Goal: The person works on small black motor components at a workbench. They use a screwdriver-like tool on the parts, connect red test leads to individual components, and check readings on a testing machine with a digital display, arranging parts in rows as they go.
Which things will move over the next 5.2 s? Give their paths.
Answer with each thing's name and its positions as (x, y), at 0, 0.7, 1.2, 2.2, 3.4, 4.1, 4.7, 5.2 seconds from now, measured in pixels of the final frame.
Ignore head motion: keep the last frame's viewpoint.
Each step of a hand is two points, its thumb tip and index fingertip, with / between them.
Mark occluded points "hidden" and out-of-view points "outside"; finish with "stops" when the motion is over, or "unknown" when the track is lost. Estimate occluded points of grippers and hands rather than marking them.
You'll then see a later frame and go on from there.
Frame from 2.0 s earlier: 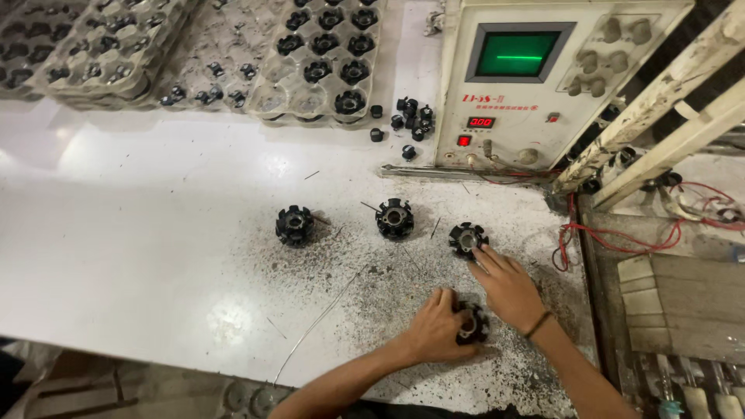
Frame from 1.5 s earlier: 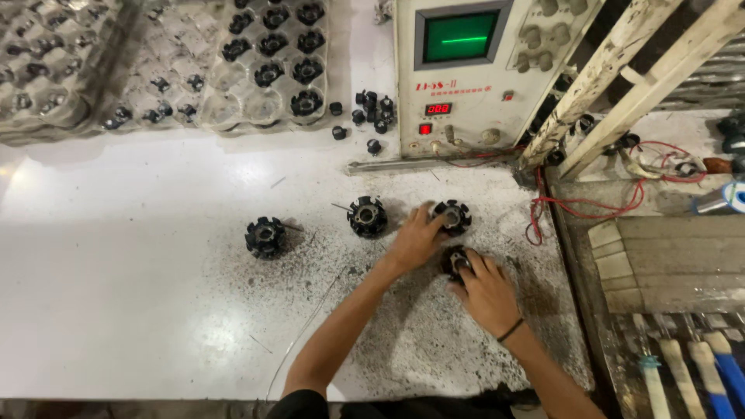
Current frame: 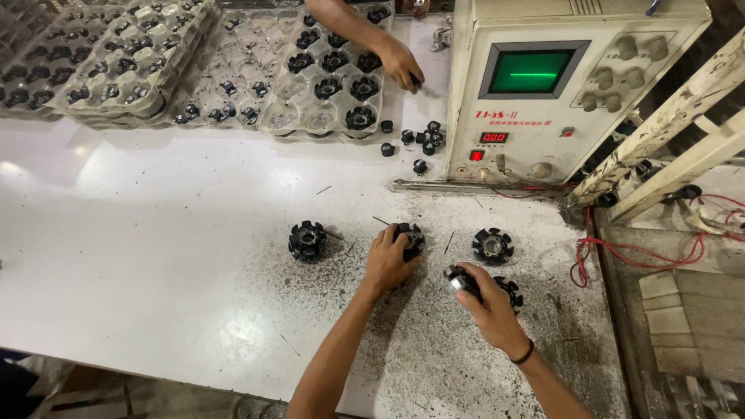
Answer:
black ring stator: (462, 283) (460, 316) (452, 299) (448, 290) stops
black ring stator: (407, 240) (447, 261) (445, 245) stops
black ring stator: (307, 240) (307, 240) (314, 234) (484, 362) (496, 335) stops
black ring stator: hidden hidden hidden (298, 247) (455, 351) stops
thin silver solder wire: (327, 337) (327, 337) (327, 337) (327, 337) (296, 371) hidden hidden hidden
left hand: (420, 260)/(406, 241) (430, 292)/(435, 269) (350, 244)/(324, 230) (313, 262)/(298, 250) (357, 288)/(350, 279) (413, 374)/(416, 380) (471, 412)/(477, 413) outside
right hand: (455, 296)/(455, 269) (458, 347)/(453, 331) (444, 323)/(458, 305) (469, 402)/(489, 375) (444, 395)/(453, 376) outside outside outside

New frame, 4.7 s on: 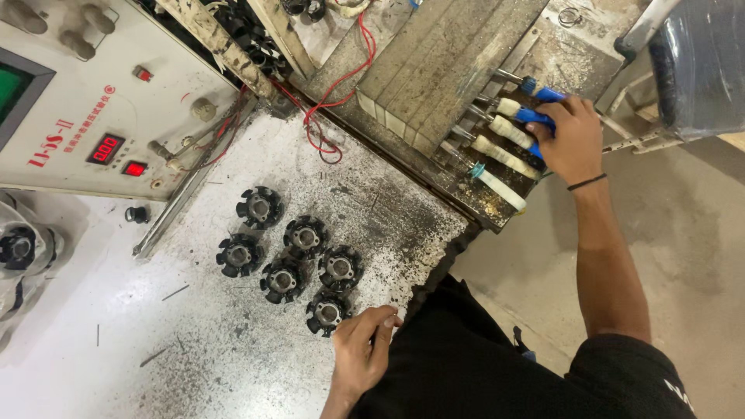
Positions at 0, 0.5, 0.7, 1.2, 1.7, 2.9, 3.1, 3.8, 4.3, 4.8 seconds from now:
cream-handled soldering iron: (498, 154) (496, 152) (527, 170) (392, 267) (376, 270) (354, 298) (364, 252) (344, 243) (267, 268) (311, 223)
left hand: (388, 316)/(392, 311) (401, 325)/(407, 320) (404, 323)/(411, 318) (430, 285)/(434, 279) (419, 292)/(422, 276) (369, 285)/(361, 269) (321, 304)/(312, 287) (335, 251)/(330, 239) (338, 246)/(329, 234) (242, 201)/(243, 198)
right hand: (531, 126)/(541, 113) (507, 168)/(516, 152) (538, 181)/(553, 173) (446, 271)/(439, 252) (452, 262)/(431, 239) (434, 281)/(425, 263) (442, 231)/(428, 220) (419, 218)/(408, 204) (369, 230)/(358, 215) (384, 187)/(376, 177)

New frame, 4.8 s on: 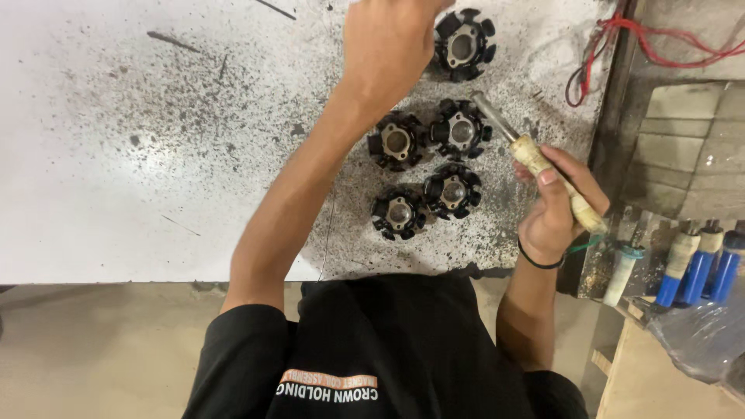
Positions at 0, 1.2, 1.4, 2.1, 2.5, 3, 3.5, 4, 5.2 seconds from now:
cream-handled soldering iron: (551, 178) (537, 136) (540, 123) (495, 127) (471, 125) (507, 146) (475, 137) (537, 137) (518, 146)
left hand: (435, 11)/(443, 11) (425, 91)/(442, 75) (437, 81)/(446, 72) (371, 82)/(382, 66) (383, 85)/(391, 69) (364, 86)/(370, 72) (373, 85)/(378, 73) (365, 84)/(381, 66) (411, 87)/(418, 74)
right hand: (550, 175)/(549, 154) (524, 128)/(523, 109) (524, 115)/(527, 100) (483, 116)/(482, 99) (455, 117)/(456, 95) (502, 139)/(504, 117) (460, 140)/(464, 113) (538, 135)/(537, 110) (508, 140)/(517, 116)

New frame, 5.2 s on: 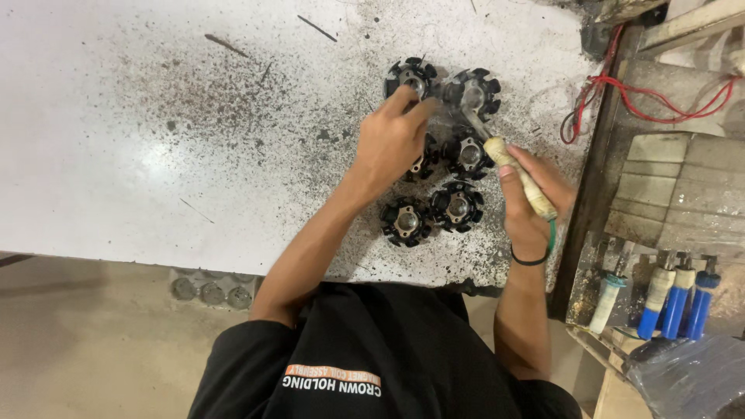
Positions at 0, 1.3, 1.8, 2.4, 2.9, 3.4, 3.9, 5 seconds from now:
cream-handled soldering iron: (516, 173) (461, 231) (475, 299) (457, 311) (485, 279) (458, 291) stops
left hand: (423, 115)/(430, 104) (394, 177)/(399, 167) (372, 236)/(390, 224) (380, 245)/(391, 233) (368, 232)/(374, 223) (377, 241)/(383, 228) (374, 237)/(384, 226) (378, 233)/(384, 223)
right hand: (507, 167)/(516, 146) (452, 223)/(458, 203) (471, 295)/(470, 274) (447, 298)/(451, 279) (489, 280)/(478, 264) (453, 291)/(451, 274) stops

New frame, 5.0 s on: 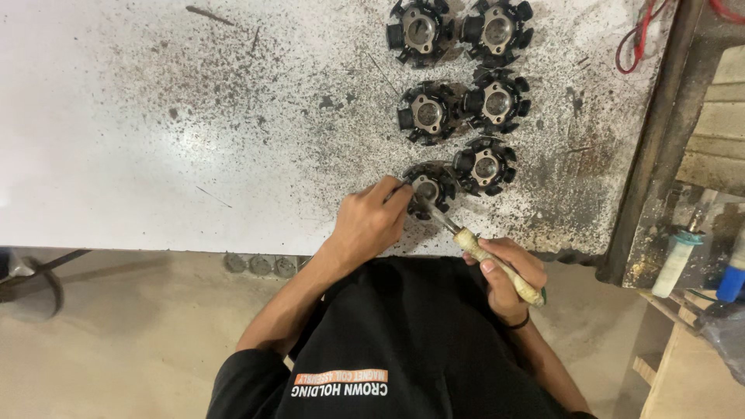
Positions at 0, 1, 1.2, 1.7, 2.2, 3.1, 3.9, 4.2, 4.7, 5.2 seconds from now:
cream-handled soldering iron: (494, 262) (505, 175) (505, 171) (504, 174) (505, 174) (502, 84) stops
left hand: (403, 202)/(408, 191) (400, 126)/(407, 122) (401, 131)/(409, 122) (403, 127)/(408, 125) (401, 121)/(409, 119) outside (395, 34)/(403, 31) (389, 43)/(405, 36) (394, 42)/(401, 38) (397, 33)/(400, 26)
right hand: (489, 258)/(483, 241) (500, 170)/(494, 154) (501, 168)/(496, 154) (502, 171)/(495, 155) (502, 171)/(497, 156) (496, 81)/(492, 65) (496, 84)/(490, 68) (495, 82)/(487, 67) (498, 82)/(491, 68) (509, 80)/(504, 64)

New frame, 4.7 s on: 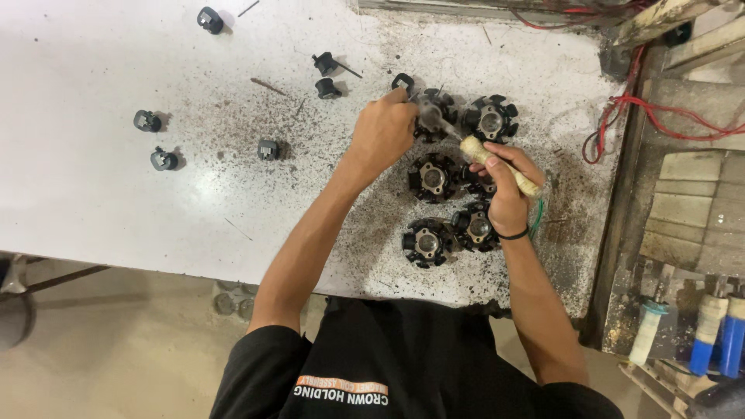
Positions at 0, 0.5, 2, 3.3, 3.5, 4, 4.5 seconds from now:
cream-handled soldering iron: (495, 163) (494, 164) (524, 184) (533, 238) (533, 231) (527, 179) (529, 180)
left hand: (406, 119)/(412, 117) (409, 113)/(412, 108) (452, 119)/(462, 116) (451, 157)/(458, 152) (456, 162)/(463, 156) (452, 124)/(460, 111) (454, 125)/(460, 115)
right hand: (490, 159)/(484, 148) (499, 158)/(495, 145) (523, 177)/(519, 162) (539, 232)/(538, 216) (533, 226)/(534, 211) (523, 176)/(521, 161) (522, 177)/(522, 162)

